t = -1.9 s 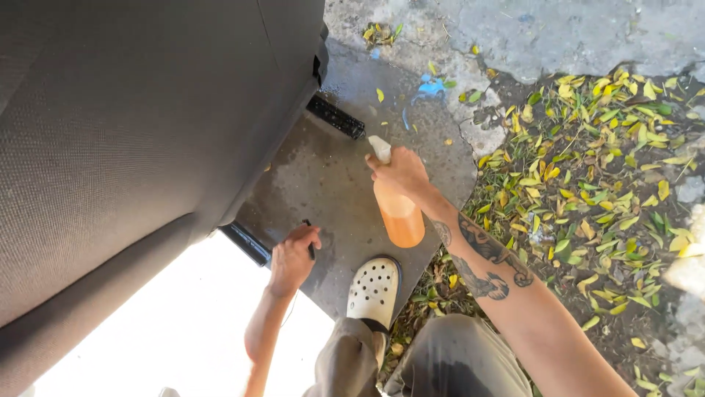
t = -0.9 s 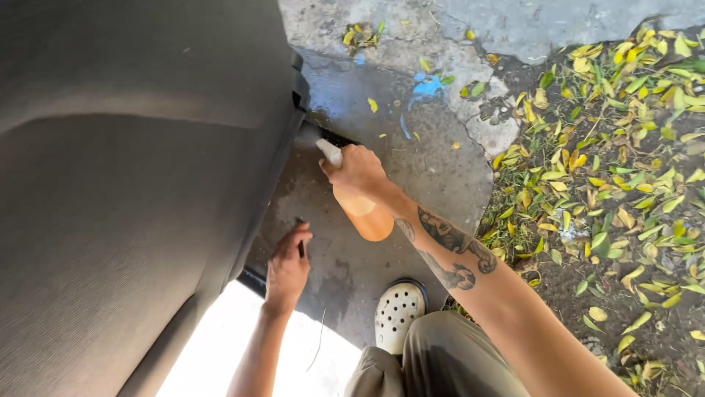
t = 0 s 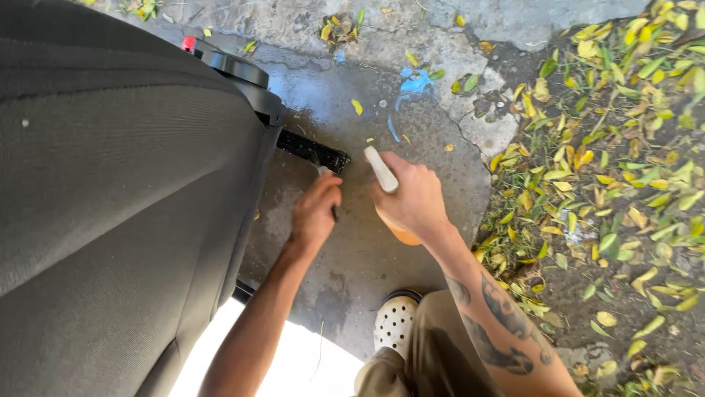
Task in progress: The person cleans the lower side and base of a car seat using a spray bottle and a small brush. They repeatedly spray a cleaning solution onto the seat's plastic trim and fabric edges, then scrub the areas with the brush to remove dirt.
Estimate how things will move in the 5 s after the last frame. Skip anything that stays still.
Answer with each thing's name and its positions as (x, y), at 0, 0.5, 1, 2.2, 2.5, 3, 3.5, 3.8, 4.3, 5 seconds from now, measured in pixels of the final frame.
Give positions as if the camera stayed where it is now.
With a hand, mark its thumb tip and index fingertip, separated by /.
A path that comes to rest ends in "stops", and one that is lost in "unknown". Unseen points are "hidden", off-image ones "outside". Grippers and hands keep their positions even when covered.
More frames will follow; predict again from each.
spray bottle with orange liquid: (394, 201) (425, 212) (426, 225) (404, 208) (409, 209) (416, 203) (417, 205) (419, 203) (430, 199) (420, 203)
small black detailing brush: (326, 187) (295, 147) (292, 164) (312, 156) (321, 161) (327, 155) (286, 142) (288, 147) (290, 141) (351, 171)
left hand: (337, 195)/(336, 204) (307, 150)/(306, 163) (287, 152)/(300, 152) (320, 159)/(325, 160) (328, 166)/(331, 163) (334, 158)/(336, 161) (300, 143)/(299, 144) (304, 146)/(305, 151) (304, 144)/(307, 145) (354, 165)/(360, 175)
right hand: (375, 185)/(377, 171) (416, 198)/(411, 187) (417, 213)/(410, 207) (390, 199)/(382, 202) (393, 200)/(384, 203) (402, 195)/(390, 193) (404, 197)/(391, 191) (406, 196)/(393, 191) (415, 191)/(401, 189) (410, 194)/(396, 190)

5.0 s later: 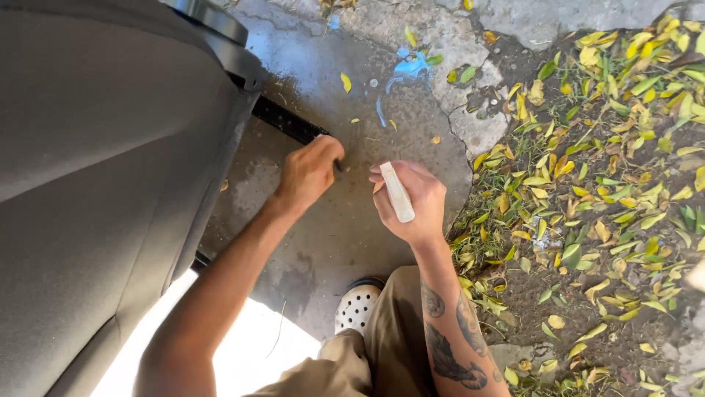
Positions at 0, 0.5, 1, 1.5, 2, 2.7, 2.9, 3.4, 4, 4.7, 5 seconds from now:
spray bottle with orange liquid: (397, 196) (411, 187) (437, 192) (445, 186) (438, 194) (443, 191) (443, 191) (440, 193) (443, 191) (440, 196) (386, 172)
small black detailing brush: (329, 152) (349, 177) (361, 171) (336, 175) (364, 159) (310, 148) (268, 125) (267, 124) (263, 130) (259, 164) (296, 188)
left hand: (334, 146)/(339, 157) (345, 156)/(356, 171) (368, 162)/(364, 169) (354, 175)/(348, 179) (373, 159)/(375, 163) (316, 161)/(328, 149) (280, 125)/(282, 137) (279, 122)/(279, 138) (295, 135)/(289, 149) (267, 154)/(269, 170) (312, 176)/(310, 200)
right hand: (387, 185)/(374, 180) (404, 177)/(393, 164) (426, 176)/(419, 169) (439, 170)/(429, 162) (428, 178)/(418, 169) (436, 174)/(425, 166) (432, 174)/(421, 167) (433, 178)/(419, 169) (436, 178)/(422, 169) (432, 186)/(418, 172) (381, 183)/(380, 150)

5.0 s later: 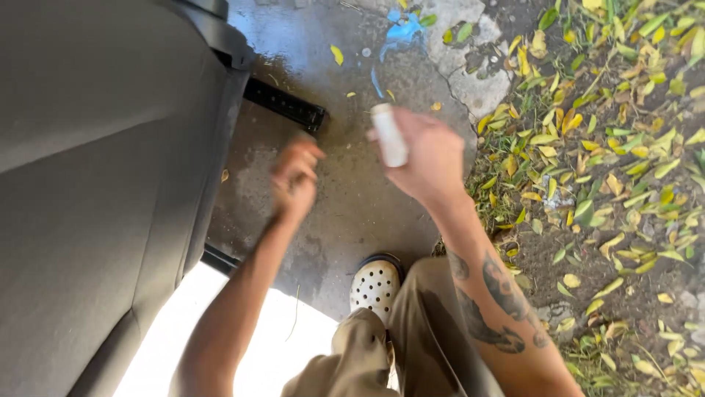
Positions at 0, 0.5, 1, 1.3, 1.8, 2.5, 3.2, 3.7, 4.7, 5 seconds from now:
spray bottle with orange liquid: (391, 140) (316, 134) (304, 135) (311, 140) (297, 153) (265, 282) (296, 259) (274, 272) (338, 235) (332, 234)
small black detailing brush: (300, 168) (313, 270) (310, 289) (308, 292) (313, 299) (316, 322) (306, 332) (211, 325) (196, 335) (196, 328)
left hand: (314, 154)/(315, 179) (326, 271)/(319, 294) (325, 289)/(316, 315) (321, 290)/(315, 317) (327, 298)/(320, 325) (328, 318)/(329, 336) (315, 332)/(320, 345) (224, 322)/(228, 332) (199, 323)/(201, 344) (206, 317)/(205, 336)
right hand: (386, 152)/(383, 117) (287, 132)/(292, 120) (285, 130)/(288, 108) (291, 137)/(304, 128) (258, 120)/(274, 121) (234, 307)/(247, 284) (264, 285)/(262, 283) (264, 296)/(242, 290) (333, 222)/(319, 217) (325, 224)/(309, 218)

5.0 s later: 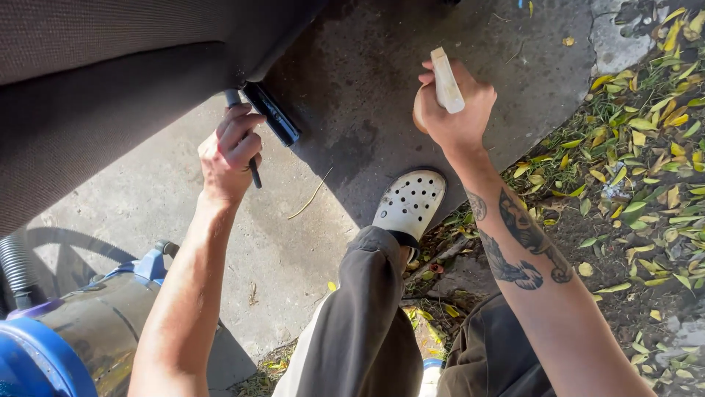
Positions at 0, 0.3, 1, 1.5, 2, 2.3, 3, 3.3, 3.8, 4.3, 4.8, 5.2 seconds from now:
spray bottle with orange liquid: (441, 95) (444, 91) (443, 91) (445, 89) (442, 90) (439, 90) (472, 73) (487, 50) outside outside (575, 51) (567, 62)
small black detailing brush: (243, 135) (238, 131) (260, 123) (256, 120) (258, 116) (262, 106) (253, 137) (378, 104) (412, 46) outside outside outside
left hand: (257, 130)/(250, 147) (252, 132)/(249, 137) (267, 123)/(268, 125) (262, 126)/(266, 121) (269, 114)/(275, 117) (274, 109)/(281, 111) (254, 140)/(261, 141) (377, 124)/(373, 129) (411, 57)/(425, 49) outside/(432, 1) outside outside
right hand: (437, 82)/(429, 65) (440, 80)/(433, 61) (441, 83)/(430, 66) (440, 89)/(429, 69) (435, 94)/(427, 72) (434, 94)/(425, 72) (458, 70)/(458, 48) outside outside outside (590, 13)/(583, 5) (565, 57)/(564, 34)

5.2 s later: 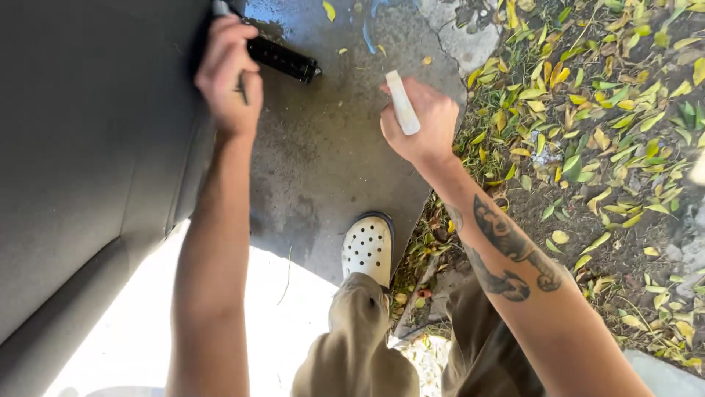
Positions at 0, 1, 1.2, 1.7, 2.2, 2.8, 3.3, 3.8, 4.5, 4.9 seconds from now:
spray bottle with orange liquid: (403, 108) (400, 112) (400, 109) (399, 113) (396, 112) (406, 105) (372, 158) (193, 353) (115, 364) (77, 336)
small black detailing brush: (232, 51) (265, 32) (263, 34) outside outside (296, 94) outside outside outside outside
left hand: (248, 59)/(248, 75) (275, 38)/(285, 41) (273, 31)/(283, 31) outside (299, 4)/(301, 7) (301, 88)/(305, 99) outside outside outside outside
right hand: (400, 105)/(387, 91) (395, 109)/(392, 85) (396, 108)/(391, 84) (396, 111)/(392, 85) (393, 111)/(389, 85) (381, 117)/(382, 92) (354, 161)/(345, 150) (181, 344)/(167, 337) (100, 325)/(95, 315) (72, 302)/(71, 296)

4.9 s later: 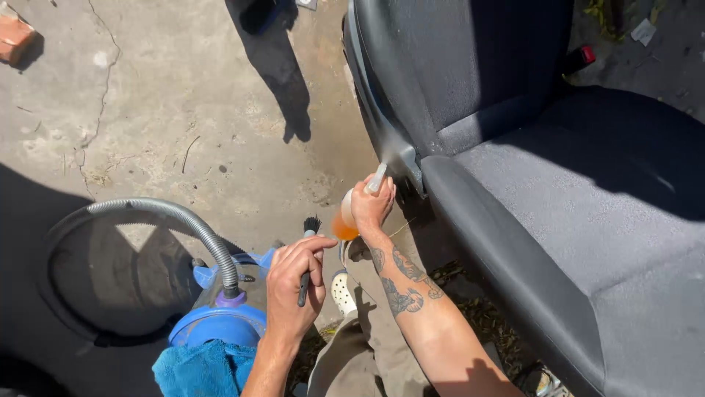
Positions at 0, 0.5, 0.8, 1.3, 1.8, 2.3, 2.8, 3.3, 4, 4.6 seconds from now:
spray bottle with orange liquid: (354, 207) (339, 156) (316, 100) (306, 92) (317, 156) (344, 208) (366, 236) (366, 213) (383, 222) (381, 226)
small black detailing brush: (307, 262) (282, 167) (235, 130) (270, 23) (292, 70) (322, 133) (335, 169) (337, 143) (374, 153) (398, 144)
left hand: (321, 260)/(312, 283) (295, 161)/(292, 184) (251, 127)/(240, 146) (278, 36)/(290, 24) (268, 108)/(303, 68) (295, 163)/(317, 147) (317, 180)/(341, 173) (340, 151)/(345, 148) (386, 159)/(387, 155) (400, 161)/(402, 158)
right hand: (365, 186)/(367, 183) (337, 142)/(340, 135) (318, 89)/(319, 78) (307, 84)/(310, 78) (318, 145)/(323, 140) (343, 199)/(350, 198) (371, 224)/(378, 224) (364, 205)/(370, 203) (381, 220)/(380, 218) (384, 223)/(382, 214)

